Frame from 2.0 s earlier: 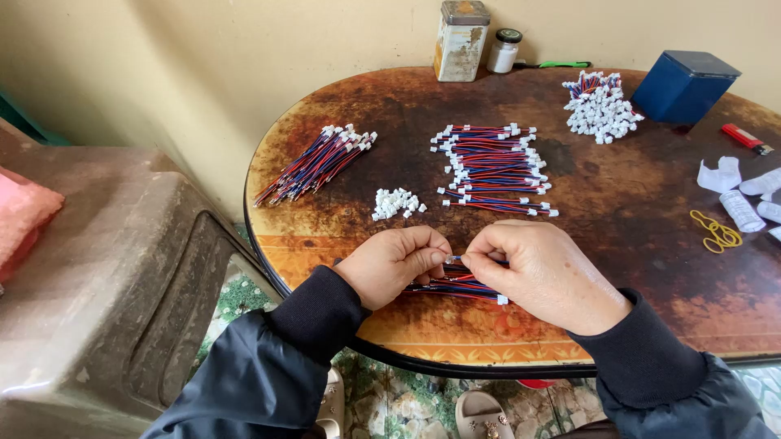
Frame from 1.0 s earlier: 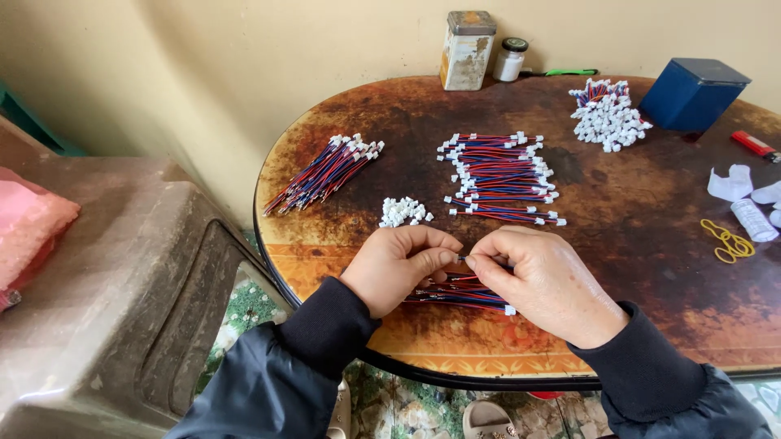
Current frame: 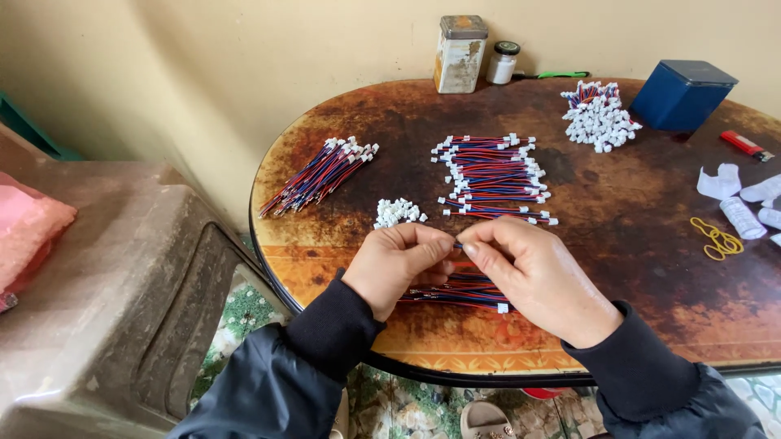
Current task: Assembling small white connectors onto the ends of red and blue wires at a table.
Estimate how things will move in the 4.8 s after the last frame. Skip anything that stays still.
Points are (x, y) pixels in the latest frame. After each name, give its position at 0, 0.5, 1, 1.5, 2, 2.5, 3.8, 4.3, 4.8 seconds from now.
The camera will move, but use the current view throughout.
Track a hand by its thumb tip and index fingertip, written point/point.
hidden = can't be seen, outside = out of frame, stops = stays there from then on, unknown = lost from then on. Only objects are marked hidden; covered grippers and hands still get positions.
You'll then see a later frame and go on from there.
red and blue wire: (464, 245) (461, 248) (463, 247) (460, 245) (462, 247) (461, 247) (482, 214) stops
red and blue wire: hidden hidden hidden hidden hidden hidden (471, 272) (478, 253) (471, 243)
left hand: (449, 243)/(451, 247) (443, 239)/(443, 230) (444, 242)/(445, 232) (443, 242)/(444, 233) (447, 242)/(448, 232) (451, 243)/(451, 231) (443, 270)/(443, 262) (468, 255)/(467, 249) (434, 244)/(434, 254)
right hand: (471, 244)/(459, 245) (466, 253)/(475, 261) (469, 249)/(477, 260) (468, 242)/(472, 256) (465, 242)/(472, 255) (459, 244)/(462, 254) (493, 269)/(492, 262) (485, 260)/(486, 251) (495, 238)/(500, 215)

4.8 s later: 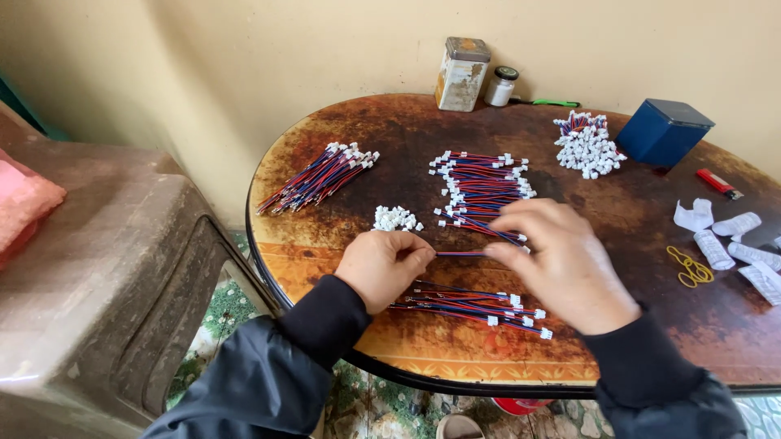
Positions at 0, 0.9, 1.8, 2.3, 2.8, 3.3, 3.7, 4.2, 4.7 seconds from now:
left hand: (428, 252)/(427, 262) (442, 249)/(443, 252) (441, 252)/(445, 255) (440, 246)/(446, 252) (442, 248)/(448, 255) (442, 251)/(449, 255) (442, 251)/(445, 261) (440, 249)/(449, 259) (445, 255)/(444, 259)
right hand: (489, 249)/(494, 229) (470, 247)/(463, 254) (467, 253)/(458, 253) (462, 249)/(453, 251) (463, 259)/(464, 266) (467, 258)/(465, 263) (465, 265)/(463, 270) stops

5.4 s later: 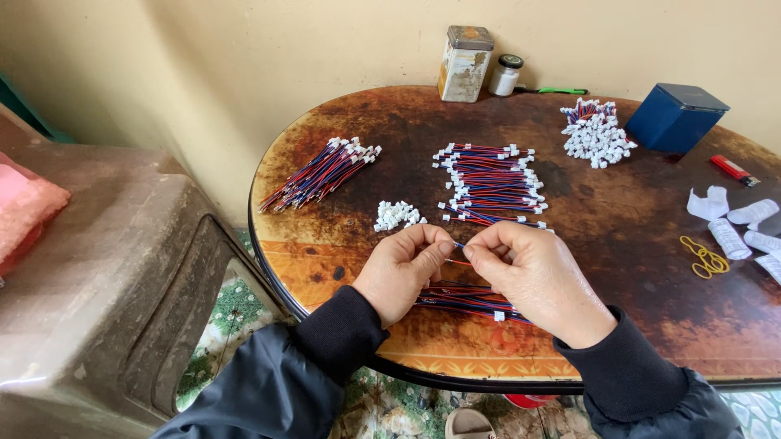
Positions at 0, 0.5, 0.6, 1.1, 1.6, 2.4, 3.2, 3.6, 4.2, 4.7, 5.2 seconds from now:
red and blue wire: (466, 251) (466, 250) (466, 250) (467, 251) (467, 251) (472, 254) (478, 254) (474, 260) (467, 265) stops
left hand: (452, 243)/(453, 249) (452, 246)/(450, 247) (453, 246)/(451, 247) (452, 246)/(452, 246) (452, 245)/(451, 248) (404, 217)/(404, 205) (425, 226)/(420, 220) (448, 267)/(444, 253) (455, 275)/(448, 257) stops
right hand: (471, 255)/(471, 261) (473, 253)/(471, 258) (473, 253)/(471, 258) (473, 251)/(473, 258) (474, 253)/(471, 259) (478, 254)/(473, 261) (486, 261)/(479, 266) (482, 268)/(475, 270) (471, 269)/(470, 276) stops

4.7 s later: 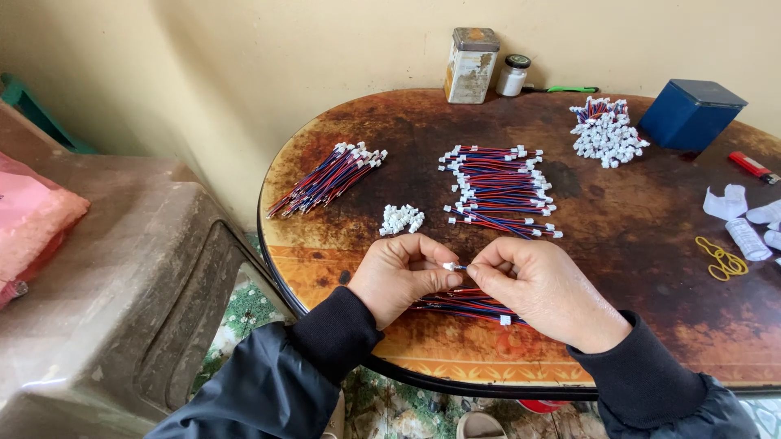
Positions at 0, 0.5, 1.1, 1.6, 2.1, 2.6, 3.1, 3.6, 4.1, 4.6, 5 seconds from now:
left hand: (463, 282)/(454, 263) (464, 281)/(454, 264) (465, 283)/(458, 268) (463, 277)/(457, 263) (449, 257)/(451, 254) stops
right hand: (475, 276)/(474, 283) (472, 273)/(474, 284) (466, 277)/(471, 287) (469, 272)/(465, 277) (467, 274)/(469, 275) (475, 270)/(482, 274) (475, 269)/(481, 272) (476, 270)/(481, 274) (477, 266)/(481, 269) (479, 257)/(483, 264) (471, 262)/(478, 269)

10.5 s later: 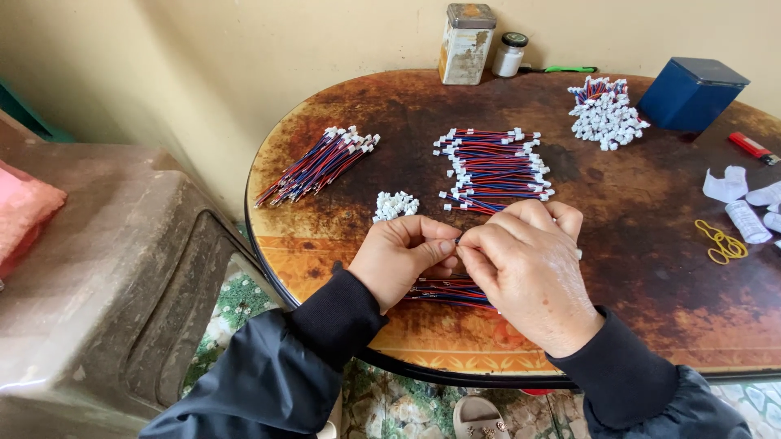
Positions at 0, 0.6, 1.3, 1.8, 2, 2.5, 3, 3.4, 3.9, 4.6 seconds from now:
red and blue wire: (459, 241) (466, 231) (481, 225) stops
red and blue wire: hidden hidden (488, 278) (477, 248) (487, 254) (477, 254) (469, 253) stops
left hand: (451, 247)/(454, 239) (456, 234)/(459, 228) (480, 292)/(476, 269) (482, 276)/(471, 227) (486, 263)/(492, 253) (467, 257)/(467, 266) (451, 253)/(448, 261) (456, 240)/(454, 255) (453, 238)/(451, 252) (450, 243)/(453, 246)
right hand: (461, 240)/(474, 257) (468, 233)/(476, 241) (518, 281)/(527, 285) (511, 256)/(515, 257) (500, 263)/(503, 259) (488, 260)/(487, 256) (480, 250)/(483, 239) (474, 254)/(476, 262) (479, 248)/(477, 255) (472, 254)/(473, 261)

